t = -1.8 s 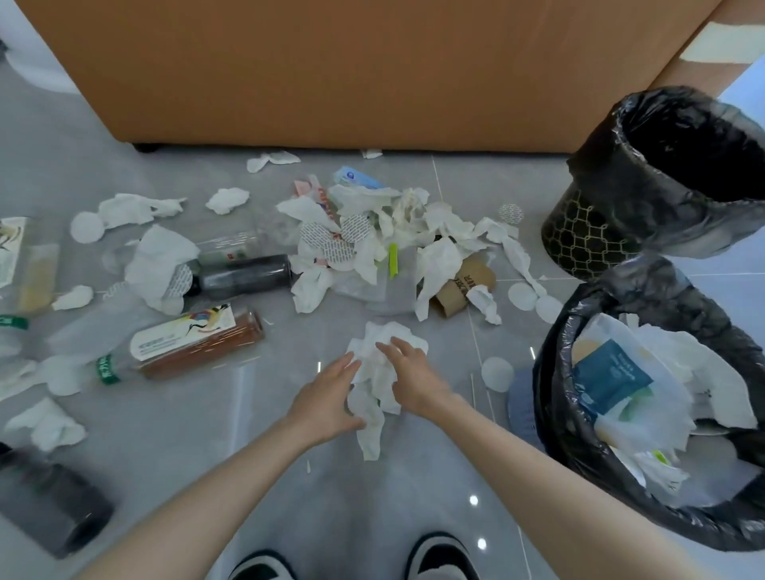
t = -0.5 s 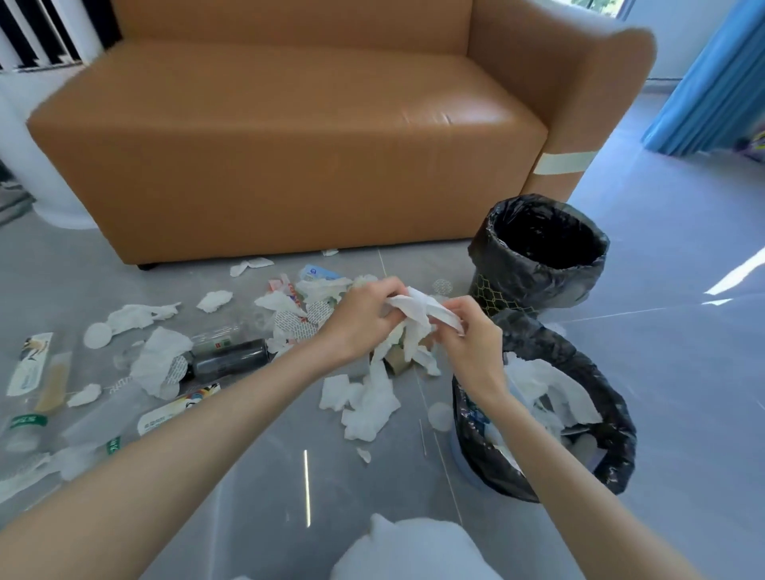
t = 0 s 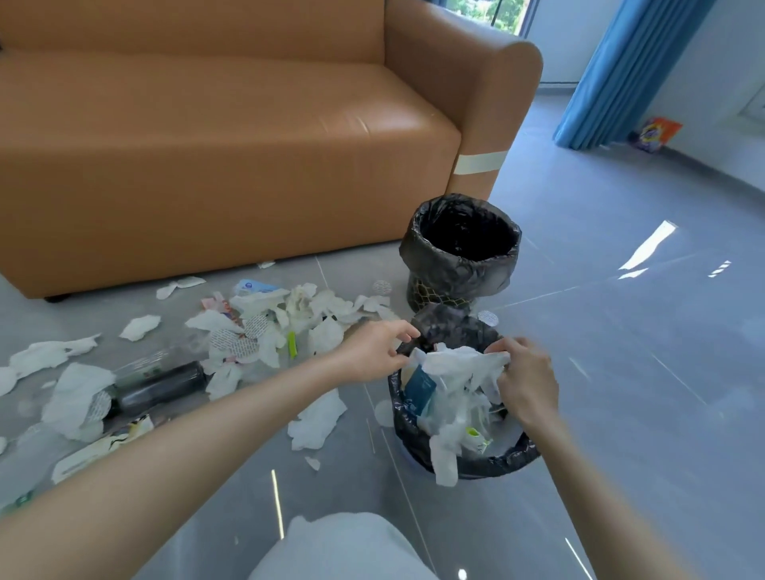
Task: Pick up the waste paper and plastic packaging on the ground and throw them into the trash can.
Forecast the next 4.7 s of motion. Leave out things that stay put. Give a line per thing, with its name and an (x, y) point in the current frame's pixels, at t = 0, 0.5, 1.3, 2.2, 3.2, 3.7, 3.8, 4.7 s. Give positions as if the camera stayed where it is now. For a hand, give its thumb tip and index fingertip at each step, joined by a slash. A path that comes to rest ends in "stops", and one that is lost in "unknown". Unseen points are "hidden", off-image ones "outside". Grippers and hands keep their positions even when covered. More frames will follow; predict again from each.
blue basket with black liner: (464, 401) (464, 401) (477, 399) (520, 395) (577, 431) stops
large bunch of white tissues: (460, 380) (472, 369) (555, 390) (555, 390) (555, 390) hidden hidden hidden
small white tissue piece: (283, 407) (283, 407) (283, 407) (283, 407) (283, 407) (283, 407) (283, 407) (280, 435)
wide white tissue piece: (317, 420) (317, 420) (317, 420) (317, 420) (317, 420) (317, 420) (307, 422) (319, 457)
left hand: (410, 356)/(420, 332) (358, 349)/(365, 337) (358, 354)/(367, 344) (374, 334)/(385, 323) (281, 383)/(290, 369) (259, 427)/(266, 411) (256, 430)/(263, 414) (271, 443)/(276, 414)
right hand: (513, 373)/(487, 354) (442, 418)/(435, 376) (441, 414)/(438, 393) (472, 414)/(464, 371) (356, 421)/(352, 402) (313, 439)/(318, 406) (314, 440)/(314, 417) (323, 455)/(321, 440)

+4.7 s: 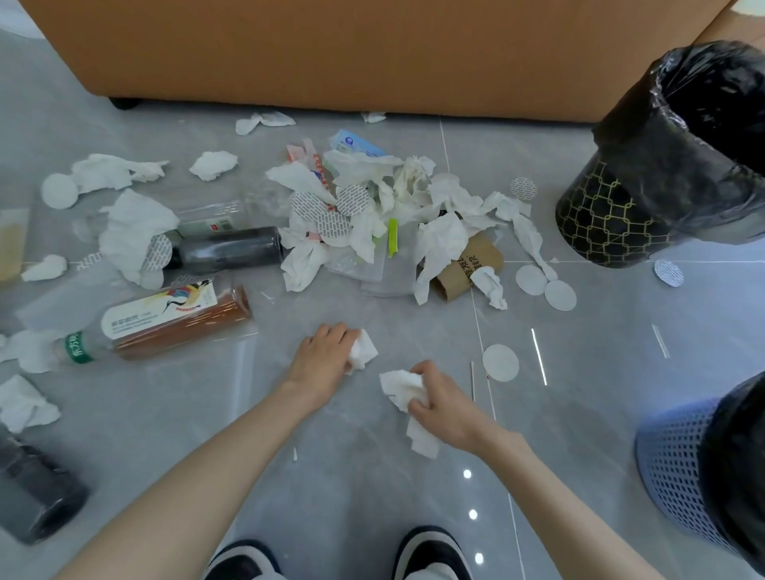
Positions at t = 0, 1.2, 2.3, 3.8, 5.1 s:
small white tissue piece: (361, 349) (685, 243) outside hidden hidden
wide white tissue piece: (409, 397) outside outside hidden hidden
brown cardboard sleeve: (467, 265) (467, 265) (467, 265) (467, 265) (439, 336)
crumpled white tissue: (439, 246) (439, 246) (439, 246) hidden (426, 308)
left hand: (349, 356)/(359, 322) (668, 254)/(685, 236) outside (502, 248)/(508, 236) (378, 318)/(404, 278)
right hand: (414, 396)/(412, 375) outside outside (607, 303)/(609, 282) (456, 362)/(451, 340)

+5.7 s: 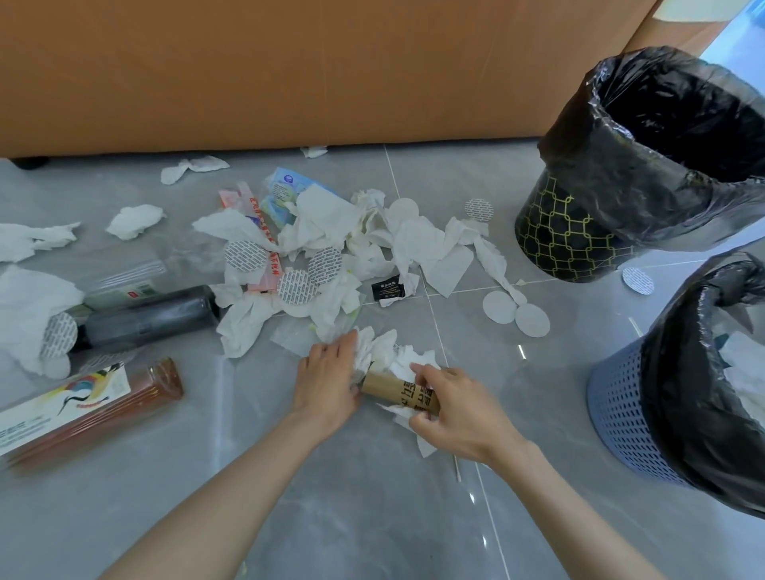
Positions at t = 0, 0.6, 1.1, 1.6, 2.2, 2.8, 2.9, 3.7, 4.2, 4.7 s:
blue basket with black liner: (687, 389) (687, 389) (687, 389) (687, 389) (702, 375) (619, 389) (625, 392) (690, 396) stops
brown cardboard sleeve: (399, 391) (428, 350) (695, 267) outside outside (664, 434) (673, 452) outside stops
crumpled white tissue: (375, 349) (373, 326) (577, 226) outside outside outside outside outside stops
left hand: (360, 377)/(356, 322) (337, 347)/(344, 362) (494, 257)/(488, 260) outside outside outside (761, 410)/(742, 336) (448, 321)/(462, 284) (354, 398)/(367, 370) (373, 403)/(386, 378)
right hand: (418, 409)/(417, 383) (457, 380)/(461, 364) (704, 296)/(738, 285) outside outside (705, 474)/(665, 407) (715, 484)/(666, 415) (671, 418)/(654, 433) (473, 456)/(470, 427) (465, 457)/(475, 425)

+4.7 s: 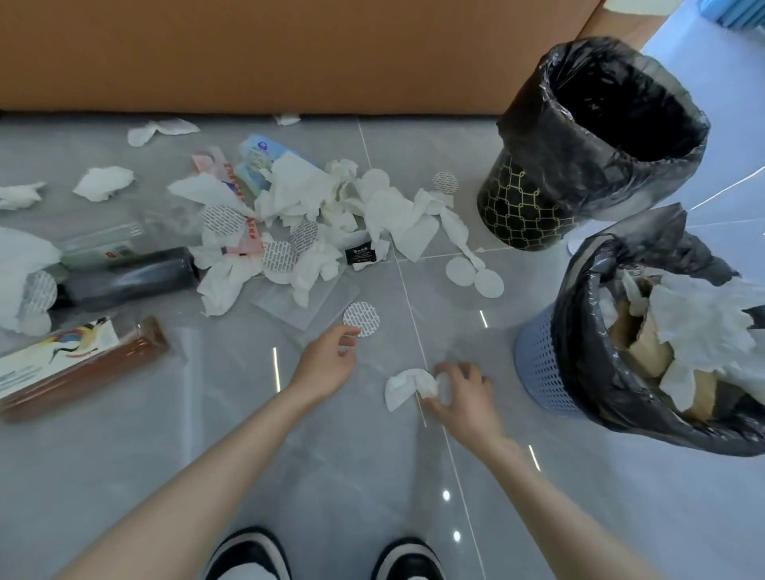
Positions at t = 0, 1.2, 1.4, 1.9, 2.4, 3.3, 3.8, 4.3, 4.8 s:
white round pad with tissue scrap: (442, 387) (415, 424) (404, 410) (412, 402) (413, 427) (400, 391) (386, 374) (467, 302) (750, 309)
round printed foil seal: (361, 318) (361, 318) (361, 318) (361, 318) (366, 331) (303, 272) (318, 300) (374, 256) (726, 229)
left hand: (347, 352)/(359, 331) (328, 350)/(339, 328) (328, 345)/(339, 324) (342, 337)/(355, 316) (361, 342)/(369, 309) (309, 267)/(291, 263) (322, 298)/(318, 293) (392, 255)/(388, 244) (746, 230)/(755, 219)
right hand: (427, 397)/(437, 371) (416, 432)/(425, 423) (398, 413)/(407, 400) (409, 400)/(421, 363) (410, 429)/(411, 412) (396, 388)/(407, 381) (383, 371)/(395, 371) (464, 296)/(472, 282) outside

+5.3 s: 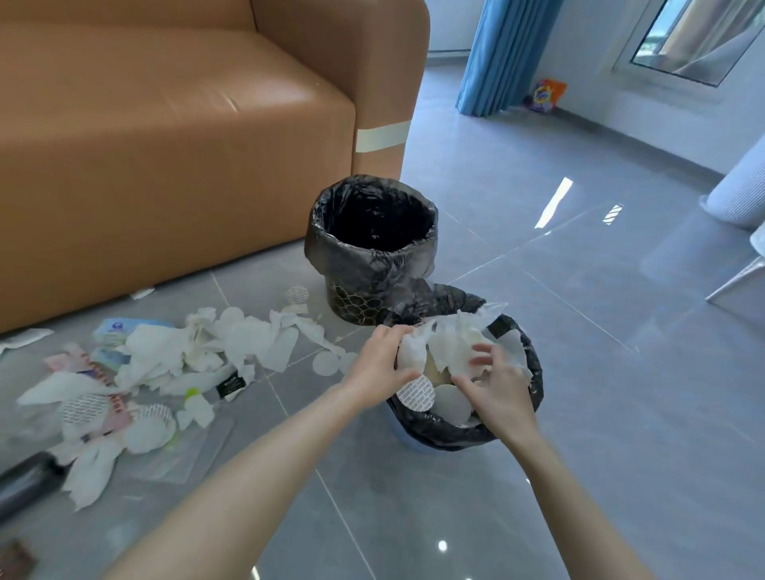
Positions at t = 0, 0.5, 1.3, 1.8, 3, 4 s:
round printed foil seal: (149, 427) (149, 427) (149, 427) (149, 427) (149, 427) (177, 458)
torn white tissue: (261, 341) (261, 341) (261, 341) (261, 341) (261, 341) (271, 406)
plain white round pad: (325, 364) (325, 364) (325, 364) (325, 364) (287, 406) (307, 534)
clear plastic bag with white and green scraps: (185, 452) (185, 452) (185, 452) hidden (190, 451) (191, 505)
left hand: (422, 372)/(413, 329) (413, 399)/(417, 378) (388, 376)/(412, 371) (260, 372)/(282, 360) (196, 431)/(197, 397) (203, 477)/(210, 474)
right hand: (449, 374)/(469, 349) (481, 393)/(493, 386) (479, 389)/(464, 379) (356, 385)/(343, 373) (278, 406)/(287, 394) (244, 441)/(266, 457)

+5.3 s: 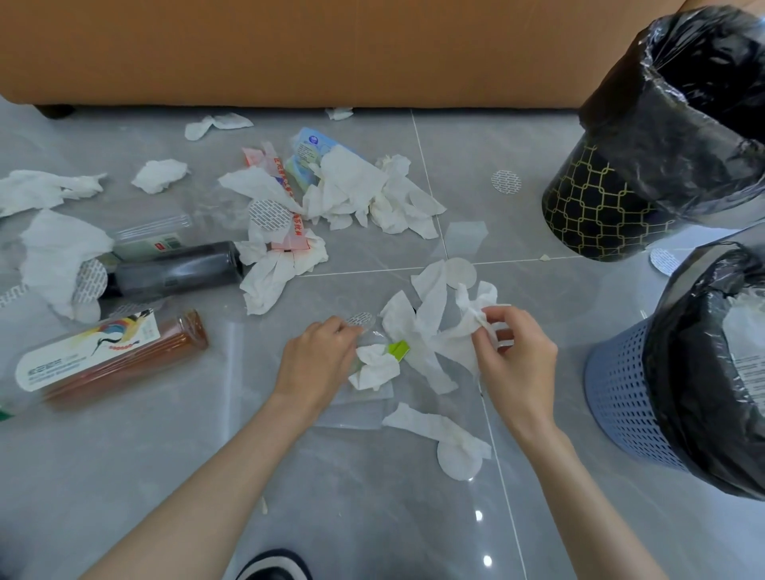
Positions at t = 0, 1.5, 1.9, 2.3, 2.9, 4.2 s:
blue basket with black liner: (684, 365) (684, 365) (684, 365) (732, 376) (742, 372) (742, 372)
round printed foil seal: (362, 324) outside hidden hidden hidden hidden
torn white tissue: (472, 317) outside outside outside stops
long white tissue strip: (433, 427) (433, 427) (433, 427) (433, 427) (433, 427) (439, 446)
left hand: (348, 355)/(355, 346) outside (634, 247)/(633, 222) (607, 258)/(610, 241) (569, 248)/(566, 228) (355, 419)/(379, 375)
right hand: (481, 326)/(476, 318) outside (755, 379)/(705, 364) (726, 390)/(671, 373) outside (442, 473)/(450, 445)

